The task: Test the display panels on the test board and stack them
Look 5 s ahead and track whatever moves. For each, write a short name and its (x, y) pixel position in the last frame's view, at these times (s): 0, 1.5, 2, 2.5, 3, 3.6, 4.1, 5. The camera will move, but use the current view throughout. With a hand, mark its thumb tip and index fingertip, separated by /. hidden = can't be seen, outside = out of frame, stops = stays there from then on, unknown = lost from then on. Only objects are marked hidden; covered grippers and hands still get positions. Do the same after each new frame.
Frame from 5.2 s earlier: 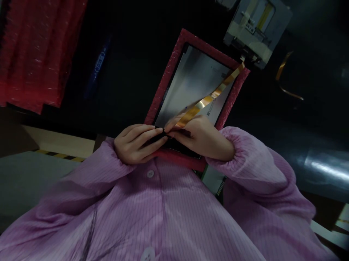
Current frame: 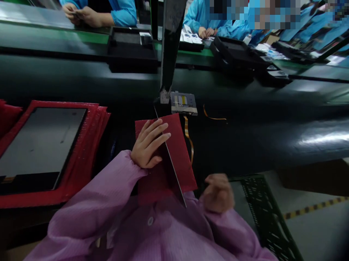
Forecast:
tablet display panel: (170, 158) hidden (169, 161) (169, 162) (172, 163) (166, 156) (160, 159) (172, 153)

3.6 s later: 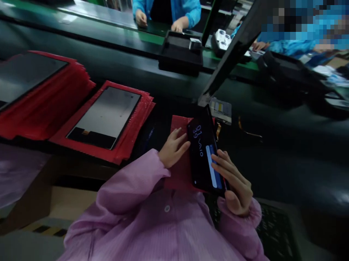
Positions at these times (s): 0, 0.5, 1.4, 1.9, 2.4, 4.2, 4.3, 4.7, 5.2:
tablet display panel: (206, 152) (206, 152) (204, 153) (207, 152) (206, 151) (205, 122) (204, 121) (205, 123) (198, 123)
left hand: (191, 142)/(189, 132) (194, 140)/(202, 128) (182, 105)/(199, 115) (181, 106)/(197, 116) (182, 107)/(198, 116) (171, 108)/(196, 106) (172, 108)/(195, 108) (176, 110)/(200, 111) (173, 109)/(195, 111)
right hand: (227, 195)/(215, 164) (223, 193)/(212, 164) (249, 192)/(232, 157) (229, 165)/(220, 158) (215, 153)/(216, 148) unknown

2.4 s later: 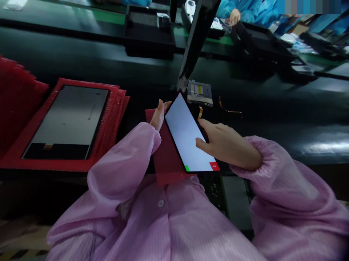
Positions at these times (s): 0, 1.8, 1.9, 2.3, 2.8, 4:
tablet display panel: (189, 138) (184, 108) (183, 108) (184, 110) (177, 110) (182, 118)
left hand: (158, 97)/(178, 103) (146, 100)/(172, 93) (147, 100)/(172, 95) (152, 101)/(177, 98) (147, 101)/(172, 98) (156, 103)/(180, 105)

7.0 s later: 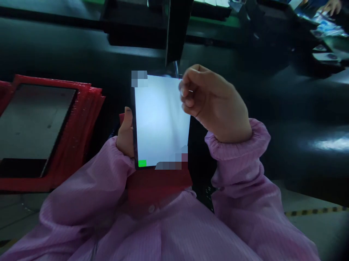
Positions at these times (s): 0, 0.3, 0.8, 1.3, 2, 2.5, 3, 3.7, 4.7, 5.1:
tablet display panel: hidden (162, 122) (157, 118) (157, 118) (156, 119) (155, 119) (151, 117) (162, 139) (146, 151) (146, 150)
right hand: (186, 70)/(187, 84) (184, 87)/(189, 65) (212, 99)/(210, 102) (212, 86)/(213, 89) (170, 91)/(173, 63) (149, 123)/(145, 115) (174, 93)/(175, 106) (169, 121)/(167, 124) (197, 85)/(186, 81) (189, 93)/(180, 90)

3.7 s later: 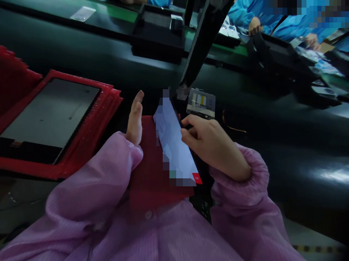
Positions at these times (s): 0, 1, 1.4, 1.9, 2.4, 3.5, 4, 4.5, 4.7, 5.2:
tablet display panel: (176, 144) (157, 153) (158, 152) (161, 152) (157, 152) (159, 149) (151, 152) stops
left hand: (136, 102)/(143, 93) (147, 106)/(146, 96) (146, 106)/(146, 96) (145, 106)/(146, 95) (141, 107)/(144, 96) (146, 106)/(147, 97) (135, 108)/(141, 97) (130, 102)/(139, 95) (131, 105)/(140, 96) (132, 104)/(140, 96)
right hand: (184, 128)/(181, 131) (208, 100)/(198, 95) (199, 105)/(191, 101) (197, 105)/(191, 103) (231, 88)/(218, 78) (199, 107)/(189, 101) (234, 102)/(221, 96) (156, 207)/(164, 186) (152, 209)/(164, 186) (161, 228)/(167, 185)

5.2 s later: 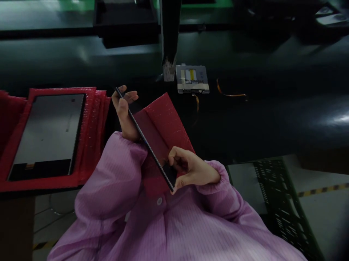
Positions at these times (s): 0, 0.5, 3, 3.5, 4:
tablet display panel: (148, 141) (147, 141) (162, 141) (157, 138) (143, 144)
long gold flex cable: (196, 120) (196, 120) (172, 119) stops
left hand: (116, 98)/(123, 89) (115, 100)/(125, 89) (131, 93)/(128, 83) (119, 92)/(133, 83) (109, 96)/(118, 96)

